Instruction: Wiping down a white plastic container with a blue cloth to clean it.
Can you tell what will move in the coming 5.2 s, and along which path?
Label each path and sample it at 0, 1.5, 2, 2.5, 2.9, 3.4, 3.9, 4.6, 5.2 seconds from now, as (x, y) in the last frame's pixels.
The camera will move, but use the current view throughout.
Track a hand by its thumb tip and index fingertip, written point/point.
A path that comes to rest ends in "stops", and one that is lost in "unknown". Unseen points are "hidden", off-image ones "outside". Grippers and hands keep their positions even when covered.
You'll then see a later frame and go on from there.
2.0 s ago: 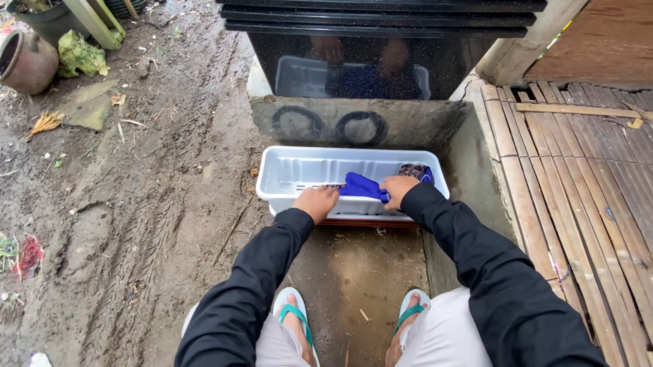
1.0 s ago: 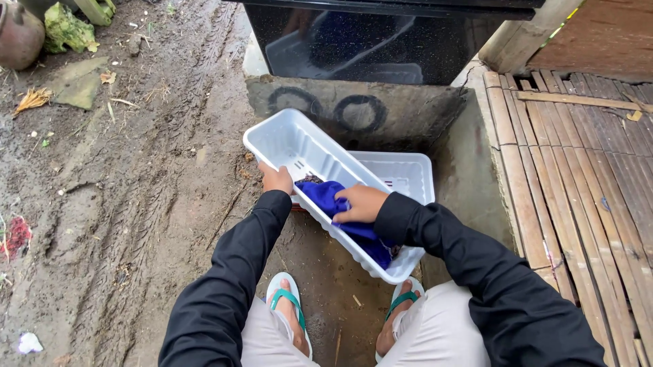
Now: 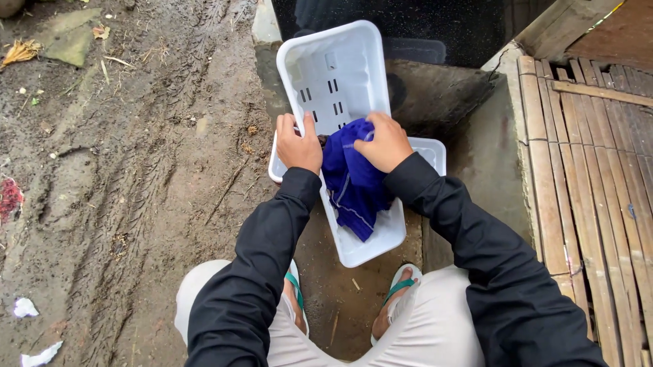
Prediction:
white plastic planter box: (339, 143) (285, 106) (284, 99) (291, 103) (338, 131) (354, 150) (342, 148) (326, 126) (315, 125)
blue cloth: (355, 175) (349, 185) (339, 181) (387, 149) (359, 126) (363, 128) (360, 135) (356, 135) (335, 149)
left hand: (307, 113)/(301, 132) (253, 111)/(246, 128) (250, 97)/(246, 118) (258, 99)/(255, 125) (299, 128)/(294, 127) (318, 138)/(312, 146) (305, 138)/(294, 150) (282, 133)/(284, 127) (277, 131)/(276, 138)
right hand: (357, 144)/(366, 124) (402, 164)/(400, 153) (367, 176)/(374, 171) (399, 103)/(399, 105) (314, 116)/(324, 77) (321, 115)/(341, 79) (324, 119)/(331, 86) (323, 128)/(315, 94) (332, 147)/(344, 154)

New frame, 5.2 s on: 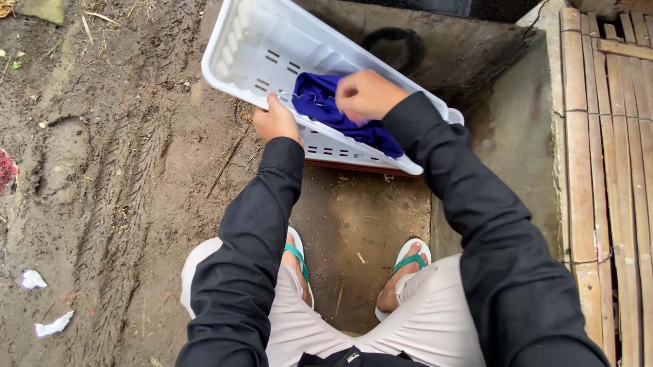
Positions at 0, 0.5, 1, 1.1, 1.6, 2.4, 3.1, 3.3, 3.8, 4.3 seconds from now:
white plastic planter box: (316, 82) (312, 94) (336, 118) (336, 121) (317, 113) (318, 79) (338, 112) (338, 111) (343, 114) (342, 114)
blue cloth: (337, 110) (341, 115) (356, 147) (355, 152) (330, 140) (321, 117) (299, 87) (298, 96) (297, 99) (309, 103)
stack of white and brown planter boxes: (352, 151) (374, 154) (337, 179) (333, 180) (326, 182) stops
left hand: (274, 90)/(274, 98) (265, 103)/(265, 111) (284, 106)/(281, 115) (282, 109)/(278, 117) (279, 112)/(238, 76) (261, 61)/(186, 11) (263, 81)/(252, 39) (263, 81)/(255, 43) (265, 92)/(258, 52) (264, 94)/(257, 56)
right hand: (333, 107)/(347, 116) (365, 164)/(362, 155) (344, 198)/(346, 194) (340, 200)/(341, 194) (327, 156)/(328, 114) (321, 98)/(323, 73) (296, 87)/(290, 51) (288, 90)/(271, 73) (286, 99)/(272, 73) (305, 86)/(314, 47)

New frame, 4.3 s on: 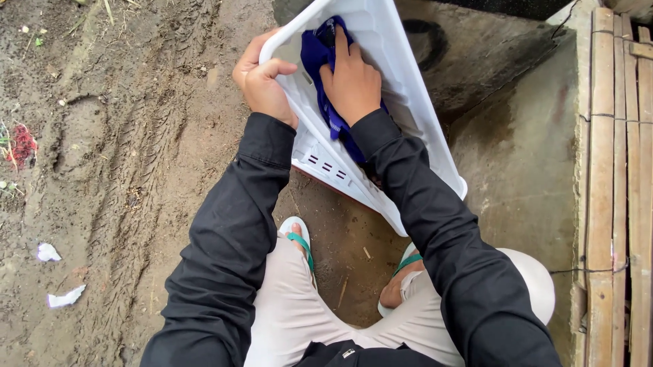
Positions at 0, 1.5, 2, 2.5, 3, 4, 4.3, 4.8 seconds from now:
blue cloth: (332, 87) (322, 87) (311, 79) (313, 78) (320, 84) (324, 77) (324, 69) (318, 77)
left hand: (286, 74)/(283, 32) (282, 81)/(283, 38) (274, 80)/(272, 36) (267, 80)/(268, 29) (296, 87)/(300, 36) (279, 83)/(285, 34) (274, 83)/(279, 38) (284, 91)/(288, 42)
right hand: (328, 68)/(343, 27) (318, 77)/(329, 35) (308, 81)/(319, 30) (312, 96)/(325, 48) (318, 63)/(333, 26) (318, 73)/(334, 34) (326, 71)/(341, 30) (314, 67)/(328, 19)

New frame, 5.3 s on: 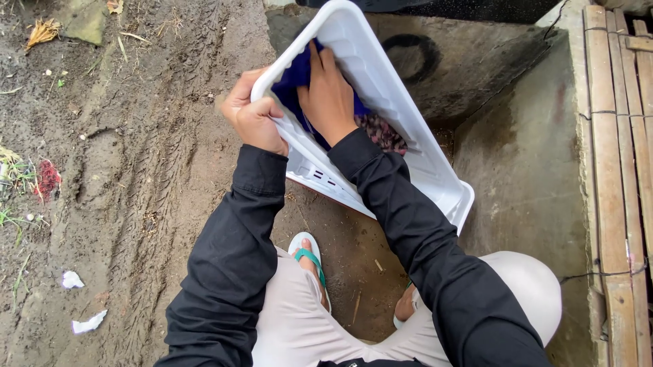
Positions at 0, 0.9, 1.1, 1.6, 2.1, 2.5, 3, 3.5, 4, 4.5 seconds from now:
white plastic planter box: (359, 124) (353, 122) (357, 123) (366, 123) (357, 123) (349, 123) stops
blue cloth: (311, 90) (316, 105) (314, 89) (321, 95) (325, 104) (322, 114) (330, 125) (335, 119) (330, 119) (339, 119)
left hand: (274, 114)/(274, 70) (260, 110)/(262, 66) (262, 115)/(269, 65) (270, 120)/(277, 70) (261, 118)/(268, 69) (255, 113)/(257, 66) (251, 111)/(252, 66) (249, 109)/(250, 65) (254, 109)/(254, 67) (258, 108)/(259, 65)
right hand: (308, 86)/(314, 40) (315, 103)/(328, 76) (312, 82)/(311, 39) (313, 93)/(330, 49) (307, 105)/(322, 75) (336, 114)/(324, 75) (344, 144)/(377, 146) (378, 108)/(368, 97) (339, 119)/(335, 112) (348, 114)/(348, 105)

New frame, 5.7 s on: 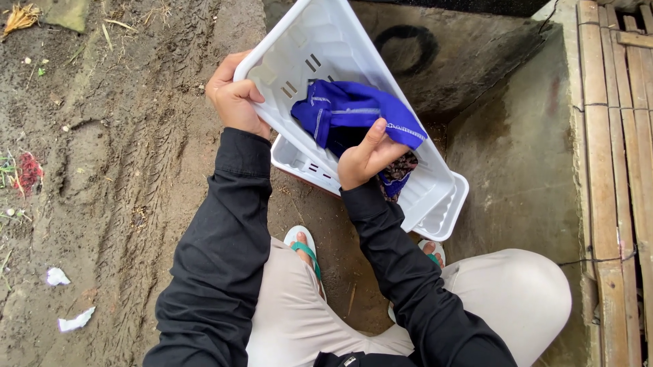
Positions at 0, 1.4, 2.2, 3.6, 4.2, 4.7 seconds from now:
blue cloth: (352, 120) (317, 106) (324, 134) (329, 133) stops
right hand: (381, 124)/(395, 116) (279, 86)/(275, 62) (288, 97)/(265, 65) (306, 76)/(309, 32) (310, 85)/(307, 41) (302, 80)/(311, 40)

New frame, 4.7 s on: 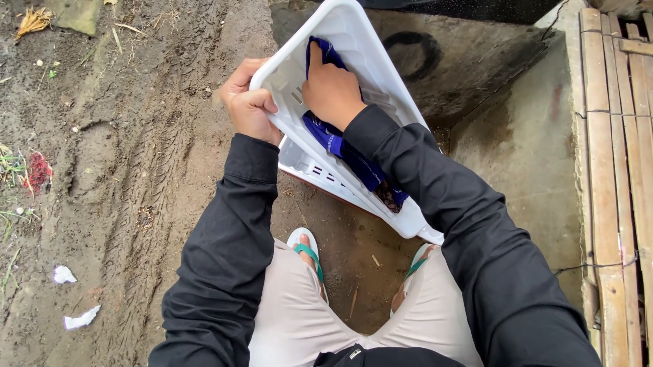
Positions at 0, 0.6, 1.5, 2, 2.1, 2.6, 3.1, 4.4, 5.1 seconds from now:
right hand: (310, 82)/(319, 43) (317, 78)/(313, 34) (300, 95)/(289, 85) (302, 103)/(274, 75) (305, 102)/(279, 86) (296, 93)/(283, 74) (308, 99)/(285, 83) (303, 81)/(300, 60) (294, 105)/(297, 110)

